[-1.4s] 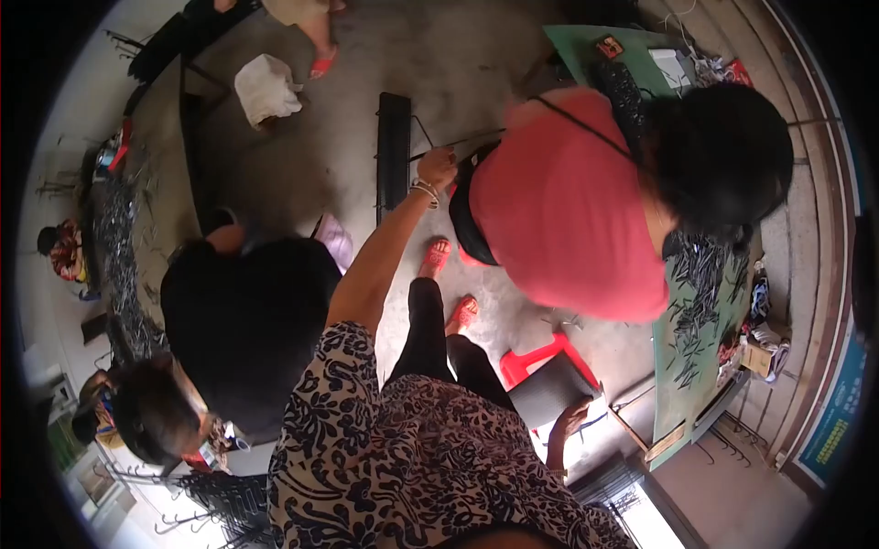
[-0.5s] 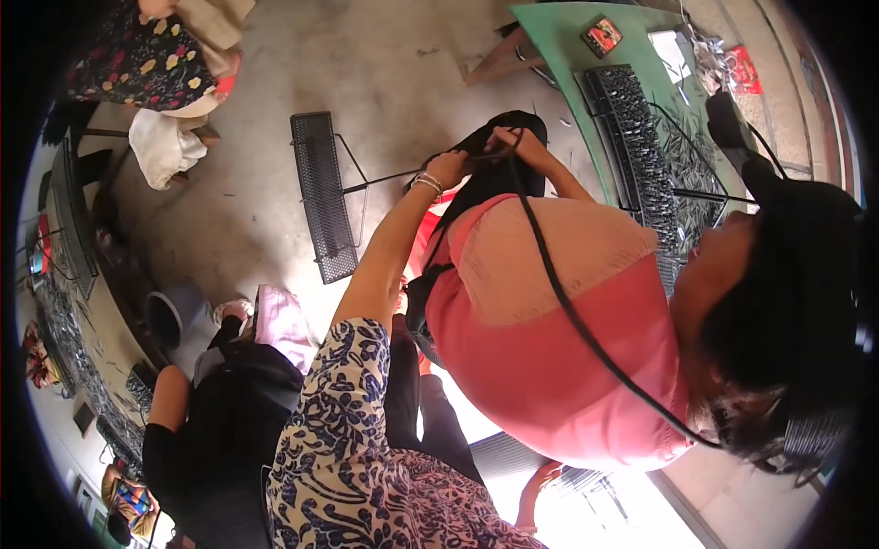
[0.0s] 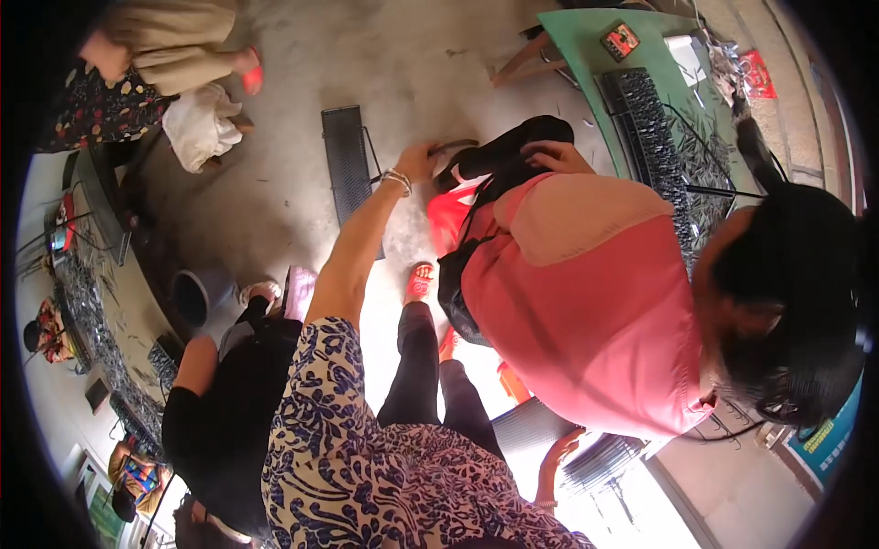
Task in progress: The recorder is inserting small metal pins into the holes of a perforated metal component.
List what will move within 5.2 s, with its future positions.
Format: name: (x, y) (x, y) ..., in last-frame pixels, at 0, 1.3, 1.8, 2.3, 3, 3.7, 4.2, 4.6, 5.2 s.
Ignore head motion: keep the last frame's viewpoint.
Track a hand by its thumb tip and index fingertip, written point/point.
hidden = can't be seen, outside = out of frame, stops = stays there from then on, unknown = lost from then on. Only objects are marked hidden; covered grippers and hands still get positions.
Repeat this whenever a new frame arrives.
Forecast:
black mesh rack with long hook: (350, 178) (373, 335) (438, 419) (514, 511) outside (625, 534) (655, 501) (673, 474) (687, 459)
dark perforated sheet: (533, 428) (534, 440) (525, 480) (525, 490) (546, 516) (562, 518) (604, 501) (623, 492) (630, 484)
left hand: (441, 154)/(443, 153) (294, 279)/(309, 284) (384, 398)/(391, 398) outside/(486, 529) outside (706, 544)/(694, 540) (740, 500)/(729, 500) (759, 466)/(753, 470) (762, 450)/(754, 451)
right hand: (532, 151)/(523, 150) (573, 451)/(568, 438) (555, 500)/(548, 485) (549, 505)/(540, 494) (558, 534)/(550, 525) (569, 533)/(562, 526) (609, 520)/(602, 512) (629, 517)/(625, 508) (638, 512)/(633, 503)

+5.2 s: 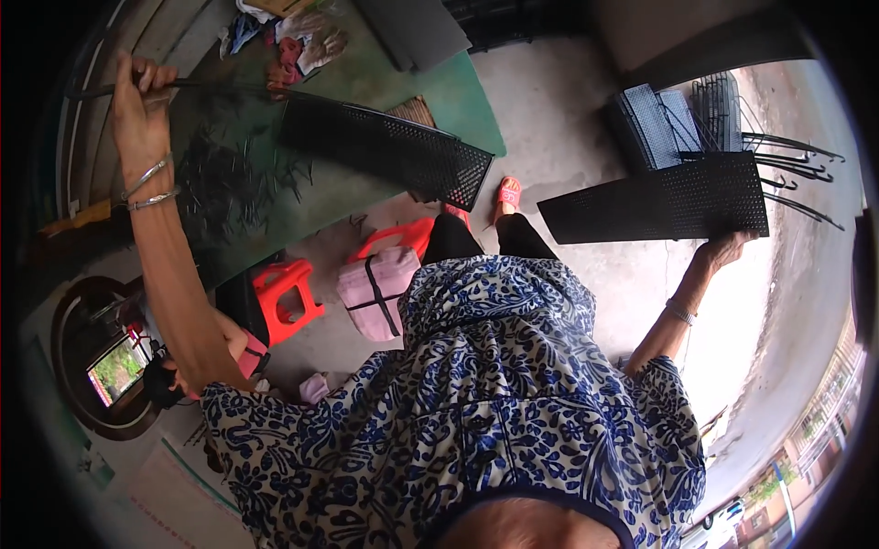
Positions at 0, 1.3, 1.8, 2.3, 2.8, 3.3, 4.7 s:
black mesh rack with long hook: (389, 148) (379, 161) (381, 178) (391, 171) (371, 165) (338, 172) (377, 156)
dark perforated sheet: (659, 202) (611, 237) (599, 236) (562, 213) (478, 211) (449, 217) hidden
corrugated cardboard piece: (413, 115) (413, 115) (413, 115) (413, 115) (413, 115) (413, 115) (434, 180)
left hand: (123, 53)/(141, 71) (309, 115)/(310, 133) (286, 145)/(298, 166) (315, 153)/(327, 170) (336, 158)/(345, 167) (323, 171)/(318, 180) (295, 136)/(306, 147)
right hand: (757, 232)/(741, 215) (704, 294)/(697, 282) (690, 268)/(680, 263) (673, 218)/(656, 220) (596, 198)/(579, 191) (549, 199)/(556, 193) (453, 188)/(452, 200)

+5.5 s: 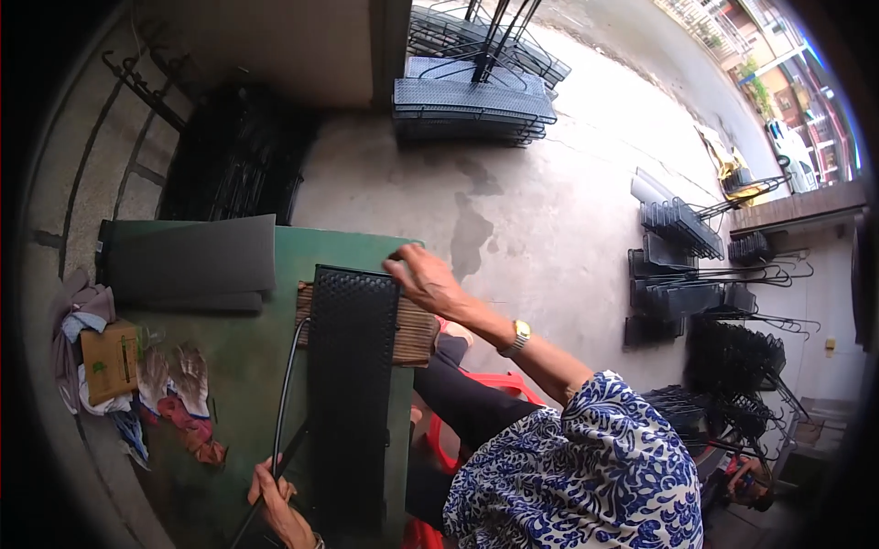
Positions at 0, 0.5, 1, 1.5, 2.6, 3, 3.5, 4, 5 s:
black mesh rack with long hook: (352, 391) (357, 414) (346, 419) (347, 415) (351, 424) (350, 433) (342, 424) (347, 436) (355, 522)
left hand: (251, 470)/(272, 463) (283, 493)/(257, 481) (346, 528)/(336, 518) (341, 522)/(331, 515) (358, 538)/(346, 532) (360, 528)/(349, 520) (365, 522)/(358, 514) (385, 518)/(372, 514) (333, 523)/(318, 544)
right hand: (386, 269)/(400, 257) (319, 269)/(341, 259) (312, 250)/(333, 238) (314, 248)/(338, 243) (328, 263)/(349, 260) (336, 236)/(352, 224) (348, 206)/(355, 196) (355, 232)/(355, 213) (296, 532)/(251, 509)

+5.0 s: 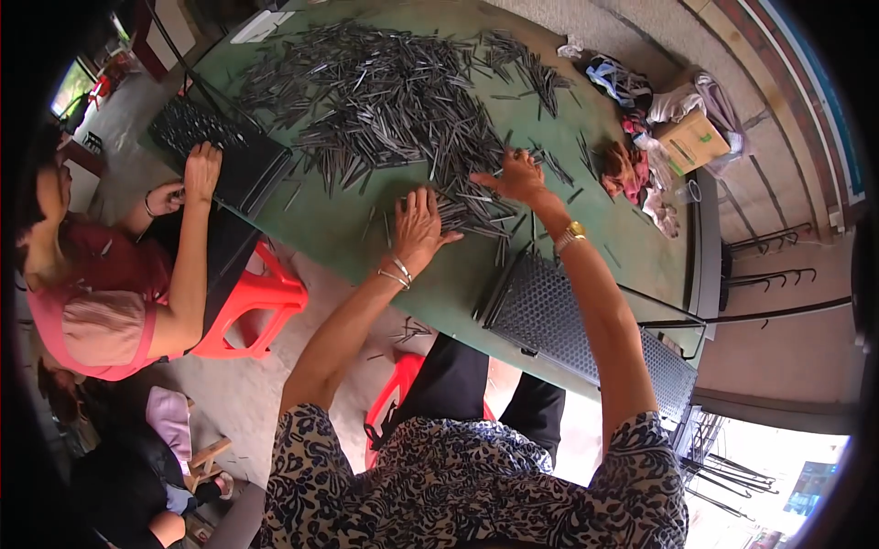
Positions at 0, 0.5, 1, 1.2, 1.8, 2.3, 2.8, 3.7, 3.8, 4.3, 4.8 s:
bunch of metal pins: hidden hidden hidden hidden (447, 174) (462, 188) (470, 191) (460, 175) (463, 177) (465, 187) (486, 203)
left hand: (458, 236)/(429, 190) (463, 228)/(430, 211) (454, 219)/(437, 215) (453, 203)/(435, 206) (434, 157)/(441, 182) (469, 158)/(468, 170) (470, 156)/(479, 167) (450, 144)/(450, 146) (453, 145)/(452, 147) (454, 150)/(454, 155) (485, 171)/(486, 173)
right hand: (468, 179)/(510, 146) (447, 156)/(478, 133) (470, 154)/(487, 138) (484, 160)/(495, 150) (459, 192)/(471, 181) (467, 199)/(467, 175) (477, 201)/(473, 173) (493, 177)/(483, 173) (498, 166)/(478, 173) (500, 184)/(470, 185) (509, 190)/(486, 177)

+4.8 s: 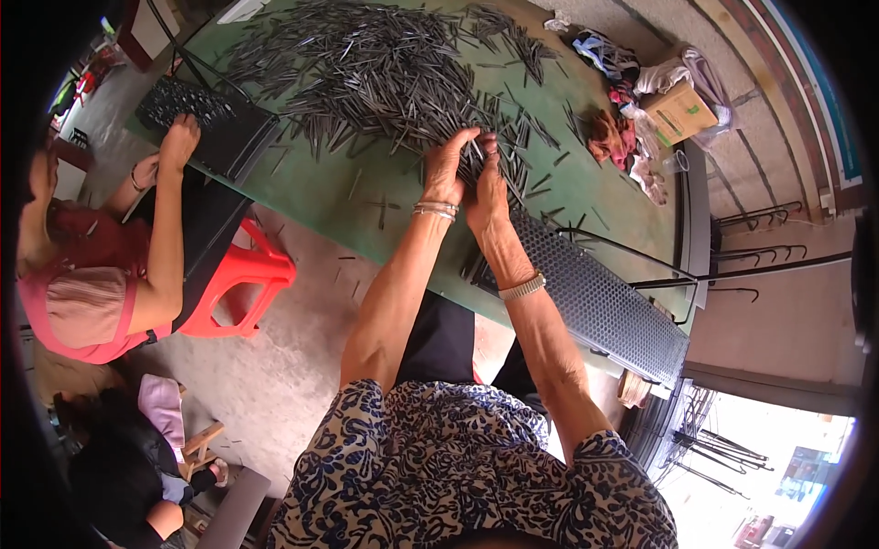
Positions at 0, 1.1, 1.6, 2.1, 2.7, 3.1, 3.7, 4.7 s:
bunch of metal pins: (471, 161) (466, 189) (469, 194) (438, 166) (426, 168) (424, 177) (441, 200) (478, 231)
left hand: (469, 129)/(471, 132) (482, 189)/(476, 183) (488, 198)/(474, 177) (457, 161)/(456, 165) (439, 151)/(439, 155) (439, 164)/(439, 168) (453, 177)/(449, 182) (484, 200)/(483, 207)
right hand: (494, 148)/(471, 136) (475, 164)/(469, 156) (480, 170)/(460, 168) (501, 171)/(493, 158) (465, 180)/(472, 170) (537, 172)/(533, 173) (537, 207)/(537, 204) (524, 238)/(516, 246)

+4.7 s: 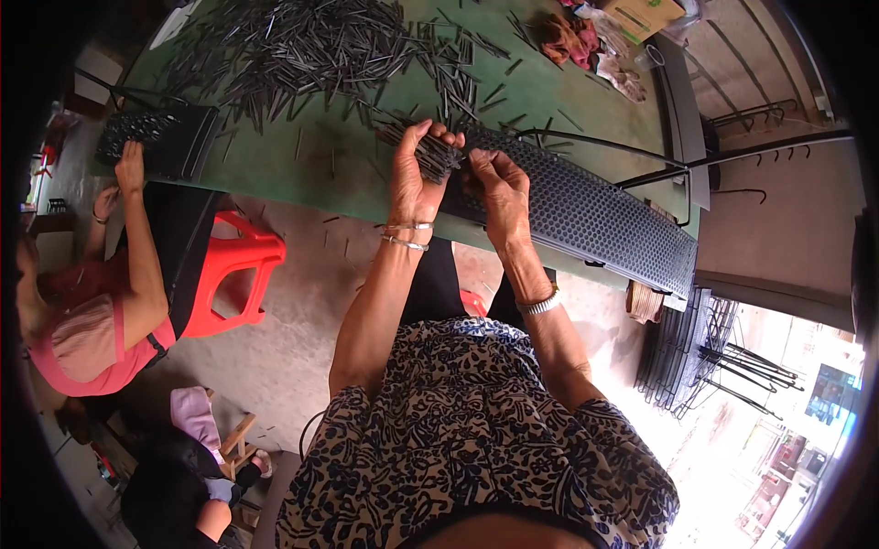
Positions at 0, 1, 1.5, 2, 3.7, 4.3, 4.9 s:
bunch of metal pins: (427, 154) (473, 229) (468, 237) (477, 237) (459, 232) (477, 227) (483, 219)
left hand: (425, 120)/(427, 127) (495, 232)/(494, 238) (491, 241)/(488, 250) (500, 245)/(498, 256) (483, 231)/(483, 231) (500, 225)/(501, 232) (509, 225)/(509, 228)
right hand: (480, 150)/(474, 161) (499, 113)/(505, 116) (492, 122)/(493, 119) (498, 129)/(498, 120) (500, 156)/(502, 145) (507, 135)/(509, 127) (526, 166)/(525, 165)

